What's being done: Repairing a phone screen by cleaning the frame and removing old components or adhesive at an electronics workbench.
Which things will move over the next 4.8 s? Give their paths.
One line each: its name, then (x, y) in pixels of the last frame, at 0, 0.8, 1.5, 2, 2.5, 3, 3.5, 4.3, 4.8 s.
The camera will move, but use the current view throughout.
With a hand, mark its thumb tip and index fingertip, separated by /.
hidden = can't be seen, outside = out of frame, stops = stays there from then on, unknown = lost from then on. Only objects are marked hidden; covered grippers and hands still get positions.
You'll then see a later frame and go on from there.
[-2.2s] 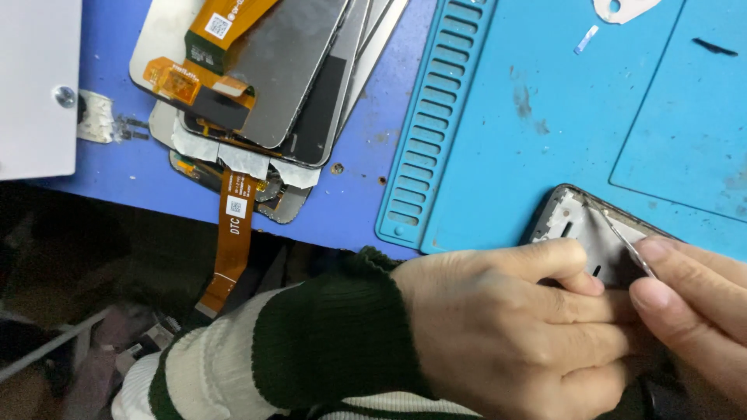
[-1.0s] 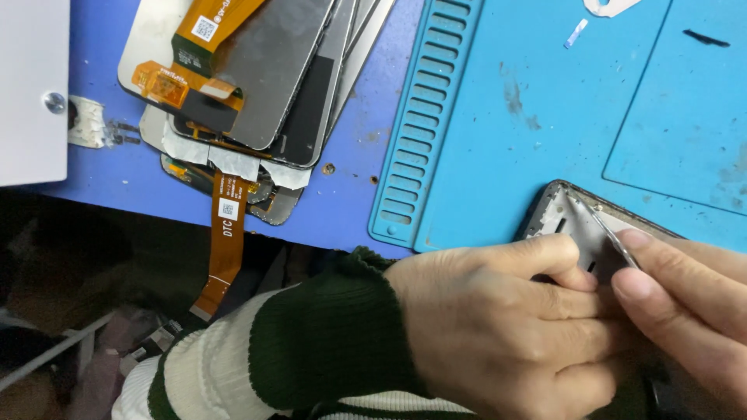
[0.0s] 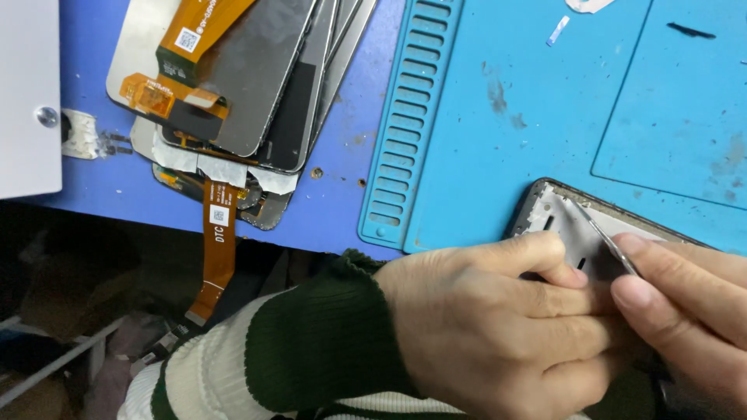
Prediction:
phone frame with silver inner plate: (593, 251) (588, 249) (601, 252) (591, 249) (600, 257) (594, 262) (604, 263) (598, 262) (607, 264)
thin metal scalpel blade: (608, 240) (607, 237) (631, 242) (609, 234) (651, 234) (645, 254) (658, 250) (665, 238) (676, 241)
left hand: (597, 345)/(589, 348) (592, 345)/(593, 348) (599, 344)/(614, 337) (591, 339)/(593, 347) (590, 357)/(617, 337) (588, 370)/(620, 343) (587, 360)/(617, 344) (585, 370)/(594, 345) (587, 361)/(600, 346)
right hand: (639, 305)/(626, 246) (643, 300)/(644, 264) (667, 311)/(665, 268) (635, 288)/(617, 232) (685, 283)/(655, 249) (683, 301)/(668, 244) (678, 284)/(672, 242) (705, 267)/(676, 235) (722, 272)/(693, 237)

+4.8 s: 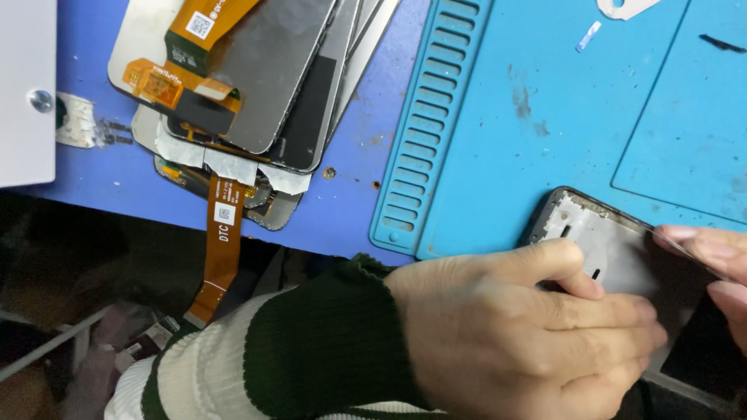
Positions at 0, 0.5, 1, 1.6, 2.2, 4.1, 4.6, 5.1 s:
phone frame with silver inner plate: (635, 275) (635, 278) (635, 278) (635, 276) (633, 277) (607, 263) (645, 282) outside
thin metal scalpel blade: (686, 253) (675, 240) (678, 235) (655, 211) (665, 230) (614, 207) (682, 219) outside
left hand: (615, 374)/(622, 357) (620, 378)/(623, 356) (618, 377)/(620, 364) (618, 367)/(605, 370) (629, 377)/(617, 358) (615, 345)/(583, 367) (621, 418)/(651, 356) outside
right hand: (731, 286)/(704, 250) (711, 265)/(674, 232) (716, 258)/(666, 228) (694, 240)/(652, 218) (702, 259)/(672, 222) (661, 268)/(631, 206) unknown

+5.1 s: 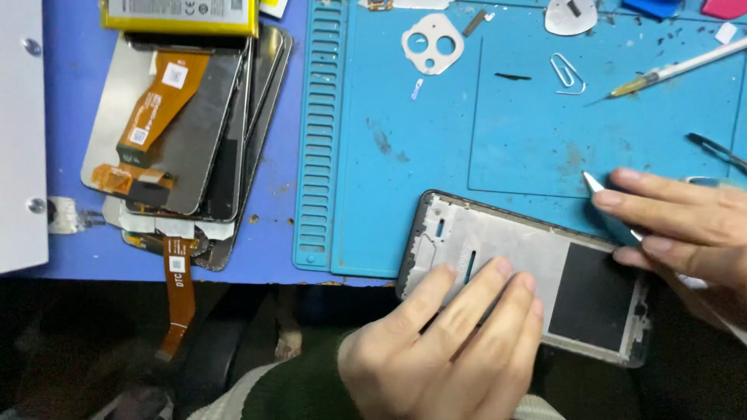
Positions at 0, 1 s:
phone frame with silver inner plate: (528, 273) (520, 327)
thin metal scalpel blade: (612, 205) (660, 275)
left hand: (540, 339)/(541, 308) (507, 360)/(527, 351)
right hand: (651, 250)/(618, 211) (675, 295)/(658, 284)

